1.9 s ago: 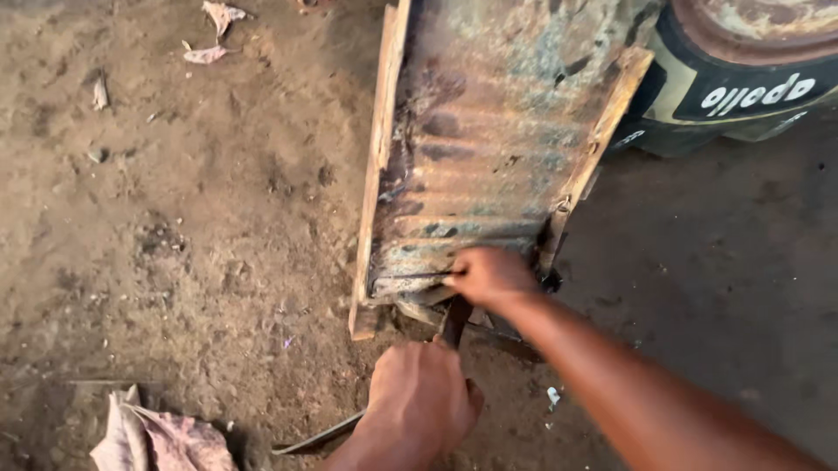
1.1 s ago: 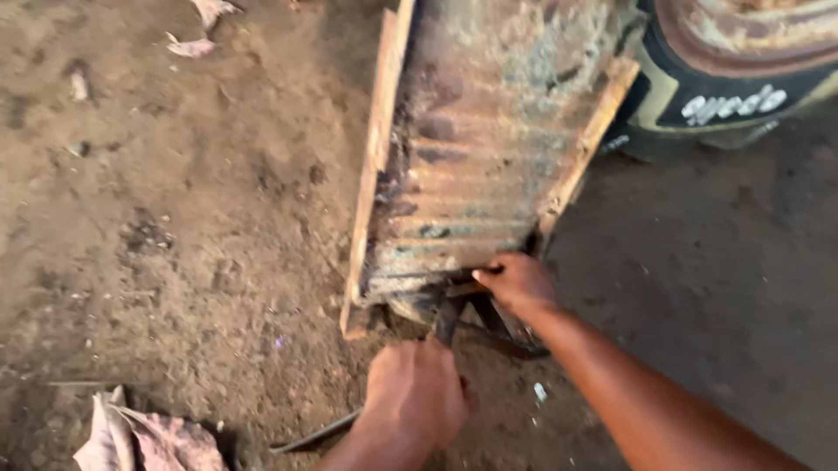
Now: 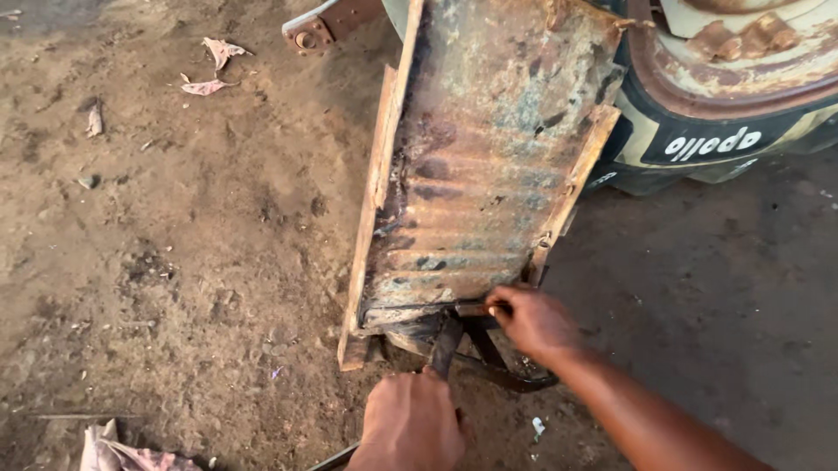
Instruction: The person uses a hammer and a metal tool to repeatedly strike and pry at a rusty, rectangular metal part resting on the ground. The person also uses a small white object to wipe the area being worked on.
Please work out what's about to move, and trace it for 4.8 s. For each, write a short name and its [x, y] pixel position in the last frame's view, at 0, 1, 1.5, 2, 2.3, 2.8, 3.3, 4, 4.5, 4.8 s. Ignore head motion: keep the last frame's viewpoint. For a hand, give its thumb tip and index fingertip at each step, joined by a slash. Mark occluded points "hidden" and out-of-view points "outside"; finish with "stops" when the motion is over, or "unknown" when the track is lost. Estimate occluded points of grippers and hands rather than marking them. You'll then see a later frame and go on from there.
small flat rusty metal scraper: [475, 309] [438, 310] [439, 314] [501, 329] [505, 331] [509, 314] [504, 310] [492, 309] [488, 306] [482, 314]
left hand: [454, 420]/[418, 403] [463, 419]/[422, 397] [461, 423]/[419, 406] [465, 414]/[414, 387] [465, 415]/[413, 386] [472, 421]/[416, 403] [468, 421]/[416, 391] [445, 411]/[418, 381] [457, 418]/[413, 404] [462, 419]/[413, 410]
right hand: [495, 313]/[495, 304] [451, 314]/[446, 314] [458, 317]/[451, 310] [513, 329]/[508, 327] [503, 341]/[511, 329] [516, 328]/[518, 314] [518, 313]/[516, 301] [503, 314]/[505, 304] [497, 309]/[499, 303] [494, 316]/[493, 306]

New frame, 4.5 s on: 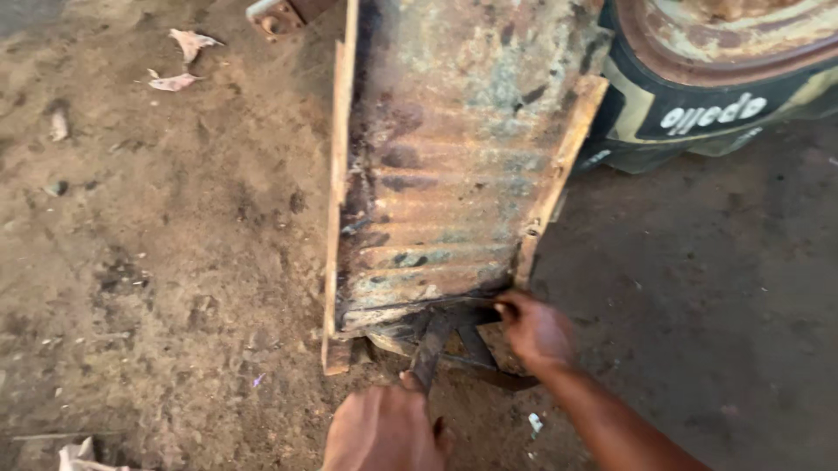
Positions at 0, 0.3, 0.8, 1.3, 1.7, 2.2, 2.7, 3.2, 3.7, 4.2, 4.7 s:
small flat rusty metal scraper: [482, 304] [475, 312] [470, 309] [464, 305] [454, 304] [450, 304] [464, 301] [457, 301] [484, 302] [534, 320] [586, 340]
left hand: [445, 434]/[399, 418] [449, 436]/[398, 426] [448, 433]/[402, 401] [453, 430]/[405, 406] [441, 438]/[402, 402] [436, 436]/[399, 415] [436, 439]/[401, 407] [446, 441]/[401, 415] [428, 437]/[402, 410] [437, 438]/[395, 419] [432, 435]/[396, 420]
right hand: [492, 307]/[494, 300] [488, 314]/[488, 304] [483, 313]/[486, 303] [476, 311]/[476, 300] [462, 311]/[458, 302] [481, 314]/[464, 303] [473, 297]/[473, 294] [478, 306]/[474, 307] [502, 312]/[496, 310] [570, 433]/[564, 421] [579, 338]/[579, 329]

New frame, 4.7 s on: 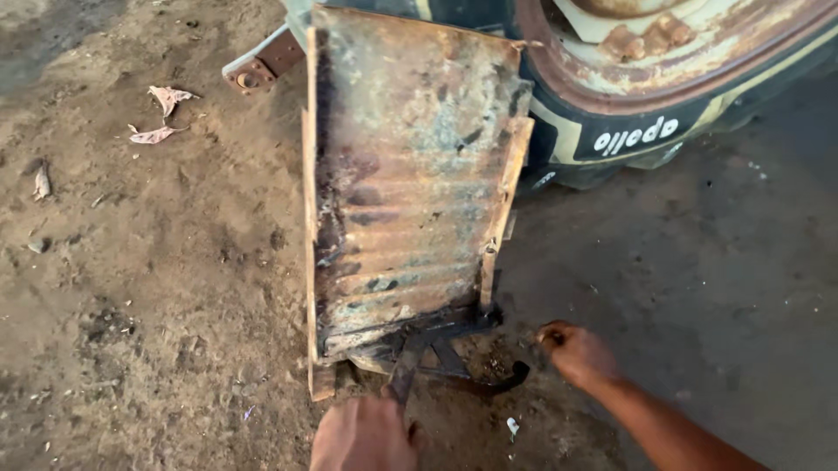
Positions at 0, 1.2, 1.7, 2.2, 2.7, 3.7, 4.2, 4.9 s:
small flat rusty metal scraper: [546, 339] [518, 332] [496, 329] [496, 321] [499, 327] [501, 328] [503, 329] [500, 321]
left hand: [410, 431]/[378, 423] [427, 421]/[393, 394] [426, 430]/[386, 430] [430, 426]/[382, 430] [429, 425]/[377, 444] [426, 424]/[379, 436] [428, 424]/[379, 437] [426, 431]/[381, 431]
right hand: [539, 337]/[540, 330] [527, 355]/[517, 332] [506, 340]/[500, 322] [506, 334]/[503, 317] [507, 337]/[506, 320] [513, 342]/[514, 321] [507, 342]/[503, 328] [507, 327]/[509, 321]

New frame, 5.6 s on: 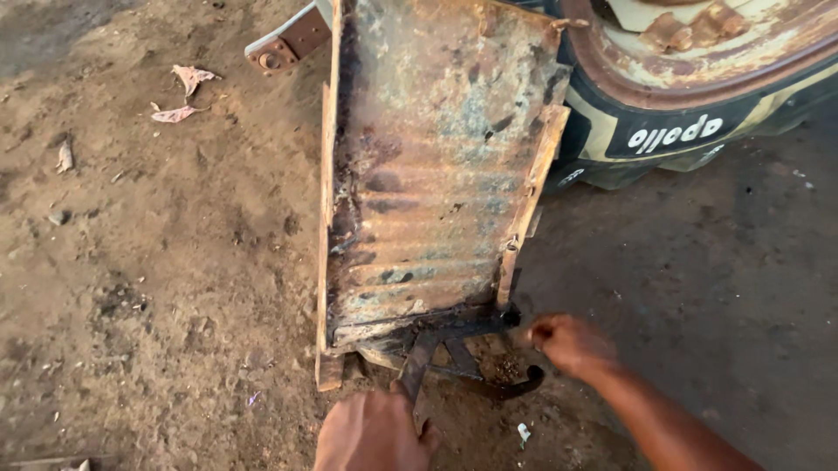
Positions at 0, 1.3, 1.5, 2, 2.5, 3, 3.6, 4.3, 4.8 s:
small flat rusty metal scraper: [537, 335] [459, 335] [445, 330] [439, 315] [458, 316] [452, 317] [485, 320] [526, 308] [511, 336]
left hand: [431, 437]/[386, 441] [436, 438]/[387, 433] [440, 436]/[387, 432] [434, 437]/[386, 417] [436, 440]/[385, 424] [436, 433]/[390, 424] [436, 437]/[387, 429] [433, 433]/[388, 422] [432, 431]/[382, 416]
right hand: [524, 333]/[524, 326] [468, 343]/[463, 321] [463, 339]/[455, 322] [453, 317]/[446, 310] [473, 322]/[462, 316] [471, 320]/[462, 315] [494, 339]/[487, 334] [541, 321]/[534, 306] [523, 342]/[522, 336]

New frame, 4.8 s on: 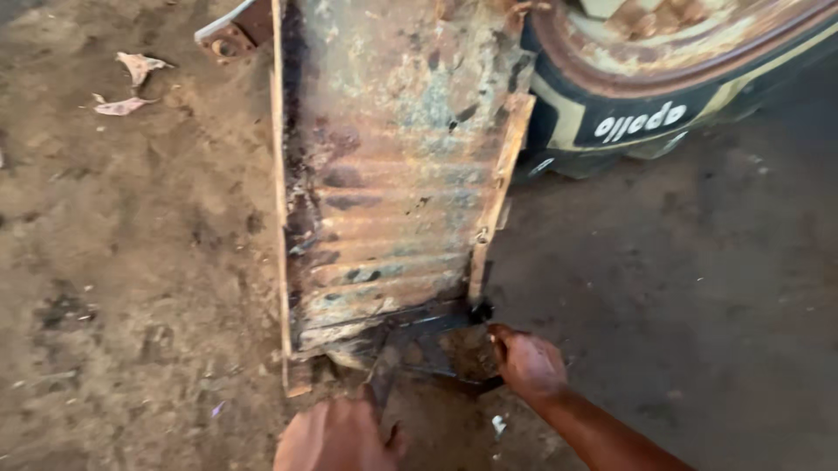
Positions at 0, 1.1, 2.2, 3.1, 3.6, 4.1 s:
small flat rusty metal scraper: [492, 331] [476, 309] [460, 291] [479, 305] [473, 292] [416, 294]
left hand: [411, 437]/[360, 424] [415, 429]/[365, 444] [441, 319]/[426, 268] [435, 323]/[420, 280] [433, 320]/[418, 281] [367, 295]/[355, 244]
right hand: [504, 337]/[503, 331] [490, 315]/[478, 304] [472, 301]/[465, 294] [487, 299]/[482, 297] [479, 297]/[476, 288] [423, 305]/[418, 298]

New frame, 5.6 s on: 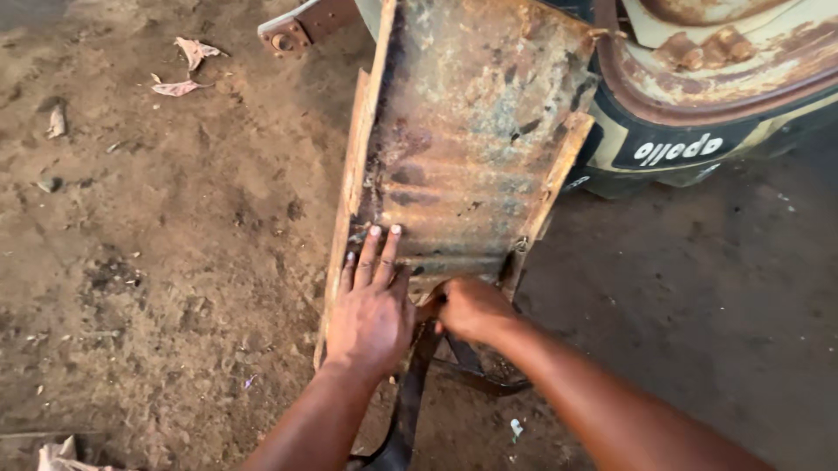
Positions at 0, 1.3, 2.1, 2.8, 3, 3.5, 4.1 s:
small flat rusty metal scraper: [431, 307] [427, 359] [437, 351] [438, 316] [429, 326] [432, 324] [419, 315]
right hand: [439, 329]/[435, 338] [433, 372]/[423, 356] [426, 366]/[432, 363] [427, 322]/[448, 334] [424, 329]/[433, 332] [437, 312]/[435, 330] [413, 330]/[417, 324]

